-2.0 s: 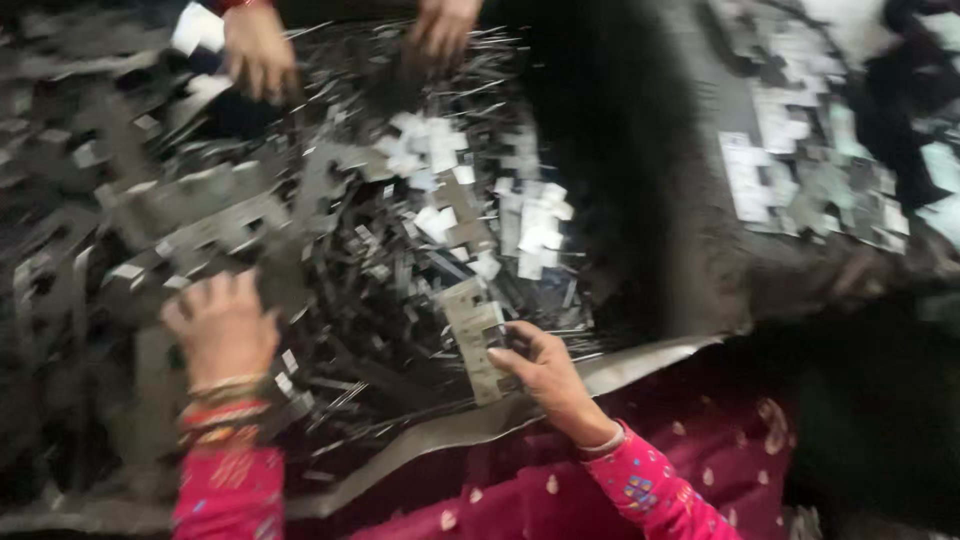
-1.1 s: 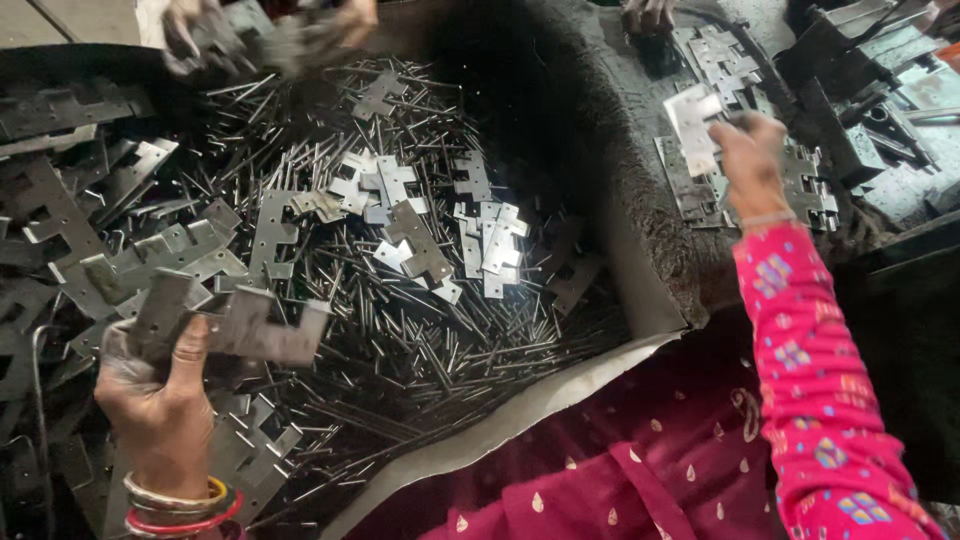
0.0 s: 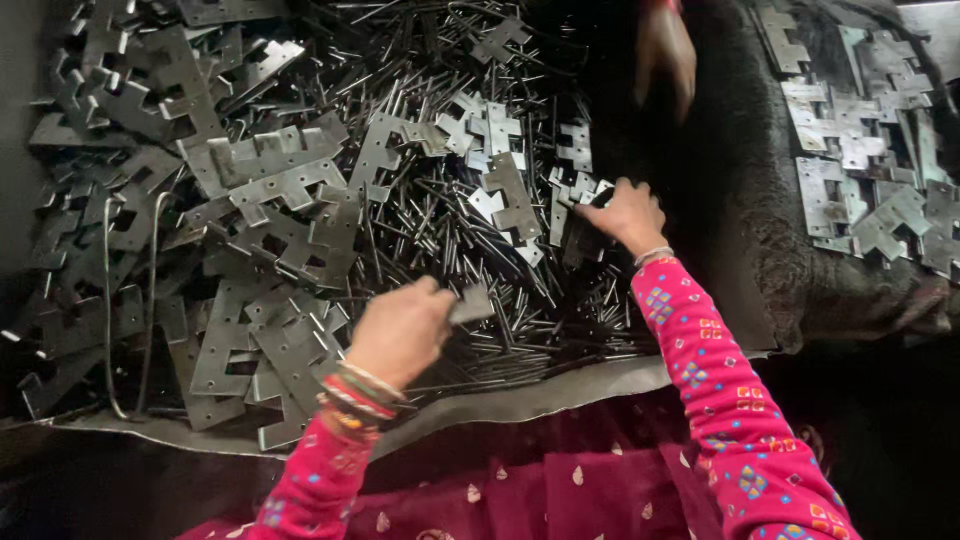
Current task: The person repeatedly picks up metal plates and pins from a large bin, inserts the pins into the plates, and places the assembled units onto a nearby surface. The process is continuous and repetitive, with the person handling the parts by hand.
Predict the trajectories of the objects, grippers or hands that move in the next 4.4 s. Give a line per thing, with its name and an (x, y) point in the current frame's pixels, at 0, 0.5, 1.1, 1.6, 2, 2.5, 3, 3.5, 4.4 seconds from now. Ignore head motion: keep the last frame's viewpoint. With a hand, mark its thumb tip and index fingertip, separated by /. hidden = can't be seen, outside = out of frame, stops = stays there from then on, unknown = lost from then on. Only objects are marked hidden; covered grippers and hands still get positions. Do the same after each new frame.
large notched hinge plate: (447, 310) (451, 315) (349, 265) (422, 299) (464, 318) (568, 263) (819, 124) (861, 120) hidden
small notched hinge plate: (588, 202) (585, 234) (581, 270) (453, 298) (494, 301) (575, 265) hidden hidden hidden
large notched hinge plate: hidden hidden hidden hidden hidden hidden (329, 251) (518, 359) (472, 322)
small notched hinge plate: hidden hidden (587, 229) (587, 229) (587, 229) (587, 229) (587, 229) (584, 222) (595, 197)
left hand: (447, 328)/(443, 313) (460, 318)/(457, 318) (367, 240)/(386, 241) (410, 258)/(446, 256) (434, 259)/(433, 260) (285, 240)/(267, 238) (300, 221)/(283, 219) (517, 322)/(539, 329) (476, 318)/(474, 319)
right hand: (577, 210)/(617, 191) (586, 219)/(593, 202) (613, 290)/(607, 281) (469, 358)/(474, 321) (504, 329)/(498, 305) (584, 276)/(581, 259) (828, 120)/(866, 111) (574, 227)/(594, 217) (602, 226)/(620, 217)

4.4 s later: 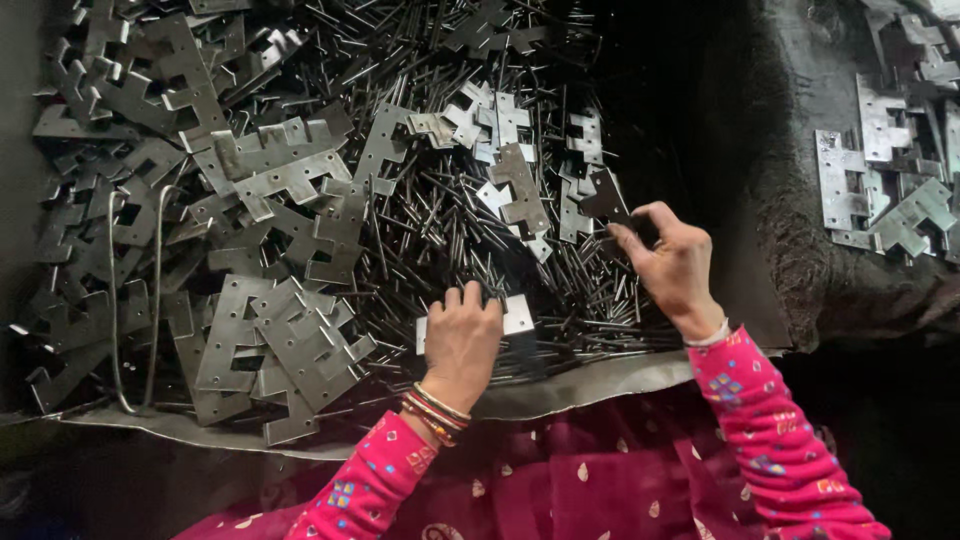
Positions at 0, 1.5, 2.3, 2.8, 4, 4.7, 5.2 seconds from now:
large notched hinge plate: (477, 322) (486, 339) (595, 283) (861, 132) (865, 138) (865, 138) hidden
small notched hinge plate: (606, 199) (513, 316) (588, 280) (881, 133) hidden hidden hidden
large notched hinge plate: (307, 345) (307, 345) (301, 302) (276, 297) (448, 354) (425, 328) (462, 340)
small brownish hinge plate: (519, 189) (519, 189) (519, 189) (519, 189) (565, 263) (455, 325) (488, 321)
left hand: (481, 319)/(480, 319) (487, 267)/(519, 286) (321, 304)/(280, 315) (241, 252)/(244, 253) (462, 357)/(459, 355) (399, 272)/(455, 278) (430, 281)/(427, 290)
right hand: (612, 229)/(630, 220) (521, 341)/(515, 314) (591, 299)/(588, 280) (856, 133)/(873, 129) (569, 253)/(576, 252) (458, 378)/(464, 347) (496, 350)/(491, 328)

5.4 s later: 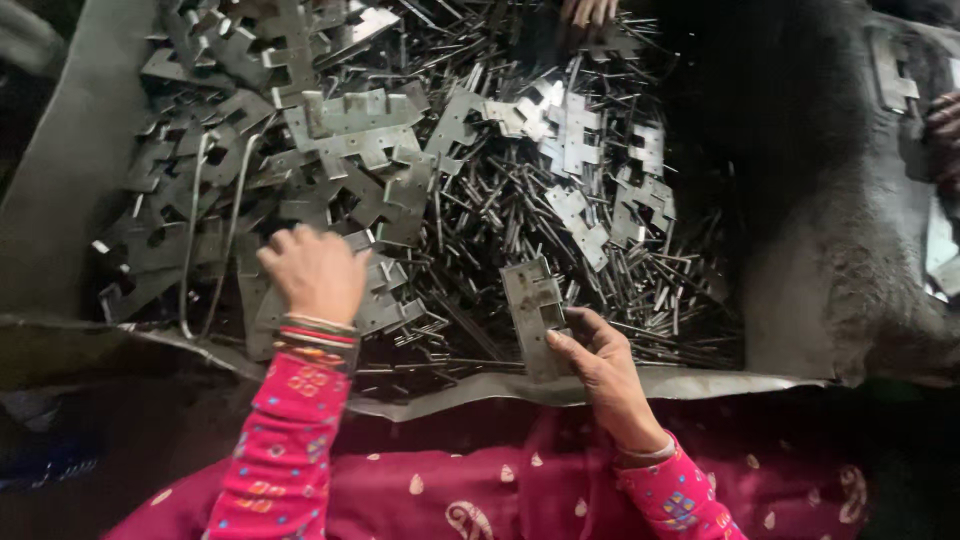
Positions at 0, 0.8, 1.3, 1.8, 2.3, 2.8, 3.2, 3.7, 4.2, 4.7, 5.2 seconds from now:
large notched hinge plate: (534, 318) (923, 175) (906, 150) stops
small brownish hinge plate: (549, 312) (946, 179) hidden hidden hidden hidden hidden hidden hidden hidden hidden
large notched hinge plate: (367, 285) (351, 226) (449, 255) (493, 332) (494, 309) (494, 318) (382, 199) (483, 298) (520, 308) (583, 284) (912, 235)
small notched hinge plate: (578, 225) (578, 225) (578, 225) (580, 210) (640, 262) (617, 294) (614, 273) (505, 297) (535, 301) (594, 284) (935, 239)
large notched hinge plate: hidden hidden hidden hidden hidden hidden hidden hidden hidden (328, 268) (344, 157)
left hand: (374, 253)/(327, 244) (328, 190)/(320, 201) (434, 233)/(467, 248) (483, 336)/(488, 332) (487, 331)/(484, 317) (493, 333)/(490, 324) (417, 208)/(425, 216) (453, 240)/(506, 254) (469, 263)/(452, 263) (387, 281)/(356, 255) (303, 176)/(296, 150)
right hand: (553, 334)/(551, 311) (944, 179)/outside (712, 188)/(725, 184) (586, 231)/(601, 230) (662, 252)/(649, 242) (621, 308)/(630, 295) (622, 285)/(620, 278) (533, 293)/(537, 272) (546, 325)/(540, 307) (593, 301)/(590, 285) (930, 246)/(957, 244)

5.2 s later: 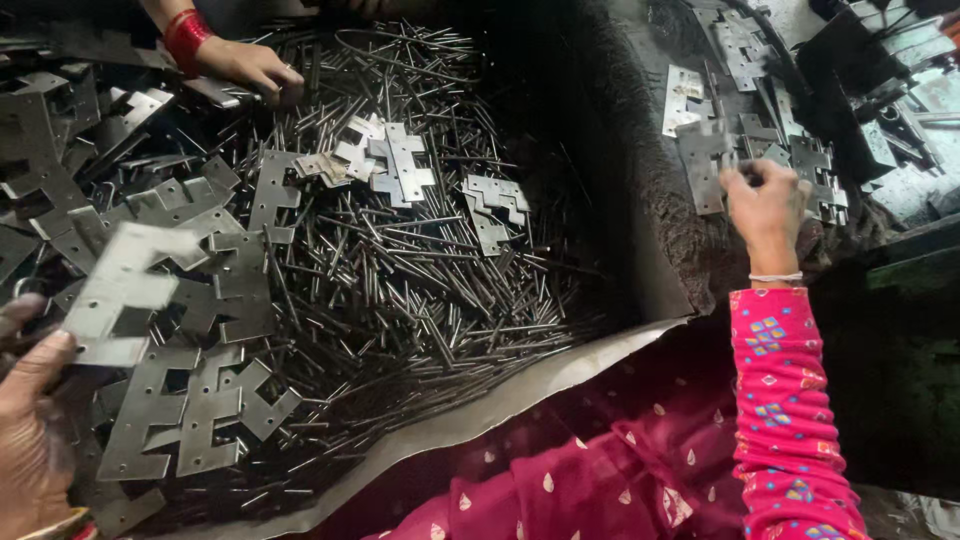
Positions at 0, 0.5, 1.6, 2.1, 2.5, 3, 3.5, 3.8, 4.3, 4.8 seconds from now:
large notched hinge plate: (127, 293) (324, 346) (321, 349) (337, 372) (351, 373) (409, 355) (430, 329) (641, 150) (728, 82) (677, 72)
small notched hinge plate: (498, 197) (490, 195) (482, 268) (409, 314) (376, 364) (423, 343) (448, 322) (661, 145) (748, 76) hidden
large notched hinge plate: hidden hidden hidden hidden (237, 406) (205, 391) (220, 312) (143, 298) (170, 297) (177, 318)
left hand: (76, 336)/(59, 309) (338, 361)/(354, 327) (338, 372)/(323, 352) (330, 331)/(368, 321) (337, 337)/(381, 319) (292, 381)/(274, 376) (150, 343)/(154, 319) outside/(66, 339) (34, 340)/(68, 340) (187, 319)/(163, 284)
right hand: (725, 169)/(744, 161) (509, 216)/(520, 205) (496, 294)/(501, 247) (423, 323)/(424, 297) (426, 350)/(421, 321) (445, 355)/(437, 344) (459, 332)/(455, 322) (652, 173)/(653, 164) (735, 83)/(744, 85) (617, 141)/(627, 138)

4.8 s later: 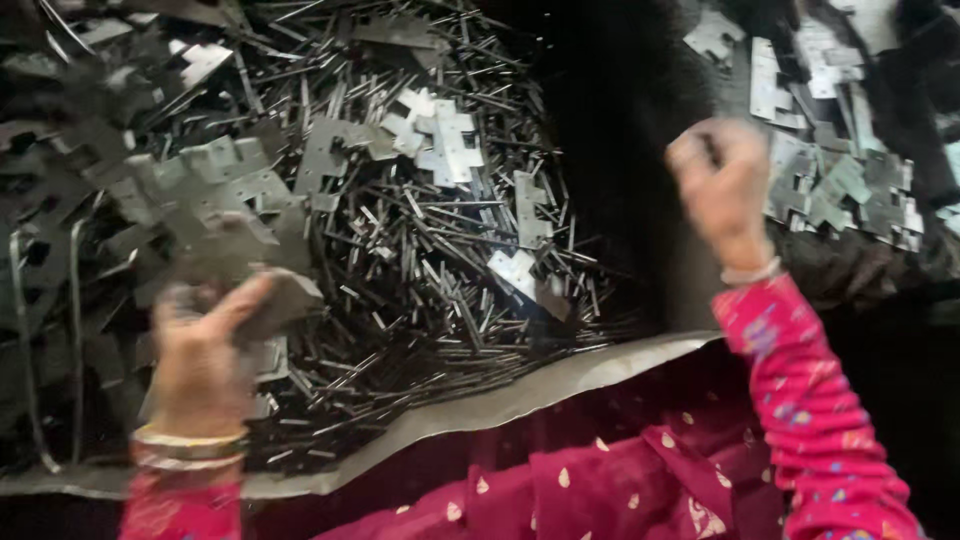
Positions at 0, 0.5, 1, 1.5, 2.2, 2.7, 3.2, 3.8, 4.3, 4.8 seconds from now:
large notched hinge plate: (247, 270) (303, 285) (363, 349) (271, 275) (376, 332) (418, 342) (456, 340) (730, 163) (752, 124) (745, 116)
small shiny hinge plate: (528, 283) (521, 265) (510, 286) (521, 274) (405, 332) (449, 330) (476, 323) (751, 160) (770, 123) hidden
large notched hinge plate: hidden hidden (236, 359) (236, 359) (236, 359) (236, 359) (236, 359) (241, 297) (200, 260) (364, 317)
left hand: (252, 273)/(232, 236) (360, 312)/(345, 308) (357, 364)/(356, 363) (317, 305)/(306, 294) (341, 294)/(397, 292) (415, 310)/(441, 298) (387, 295)/(378, 304) (249, 301)/(204, 286) (166, 264)/(168, 259) (377, 298)/(410, 321)
right hand: (686, 149)/(696, 147) (520, 290)/(532, 278) (531, 302)/(536, 290) (534, 292)/(539, 284) (419, 378)/(422, 339) (512, 316)/(473, 302) (487, 348)/(478, 318) (737, 184)/(736, 171) (764, 128)/(796, 118) (551, 189)/(570, 184)

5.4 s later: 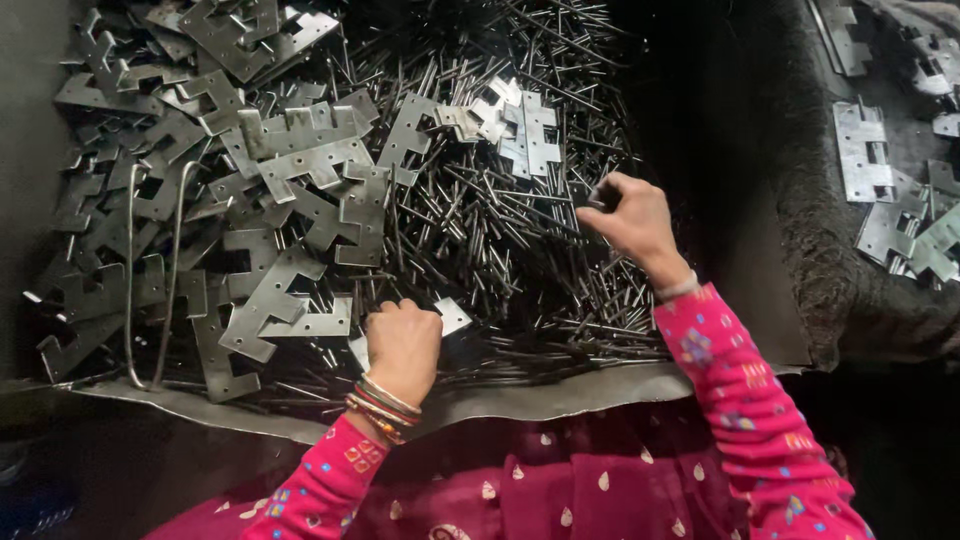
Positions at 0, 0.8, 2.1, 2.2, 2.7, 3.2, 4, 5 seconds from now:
large notched hinge plate: (413, 333) (459, 312) (520, 316) (545, 311) (856, 181) (849, 167) stops
small notched hinge plate: (600, 202) (542, 274) (538, 315) (561, 310) (880, 182) hidden hidden hidden
large notched hinge plate: hidden hidden hidden (310, 275) (269, 182) (332, 196) (439, 304) (478, 319)
small notched hinge plate: hidden hidden hidden hidden hidden hidden (678, 234) (559, 274)
left hand: (419, 335)/(416, 334) (459, 274)/(489, 273) (331, 307)/(317, 278) (326, 272)/(313, 256) (245, 211)/(266, 212) (327, 239)/(335, 201) (441, 321)/(424, 313) (497, 325)/(499, 291)
right hand: (585, 210)/(601, 197) (558, 313)/(560, 294) (538, 329)/(532, 314) (563, 323)/(555, 308) (870, 190)/(870, 191) (765, 193)/(802, 191) (669, 237)/(685, 229) (576, 299)/(583, 288)

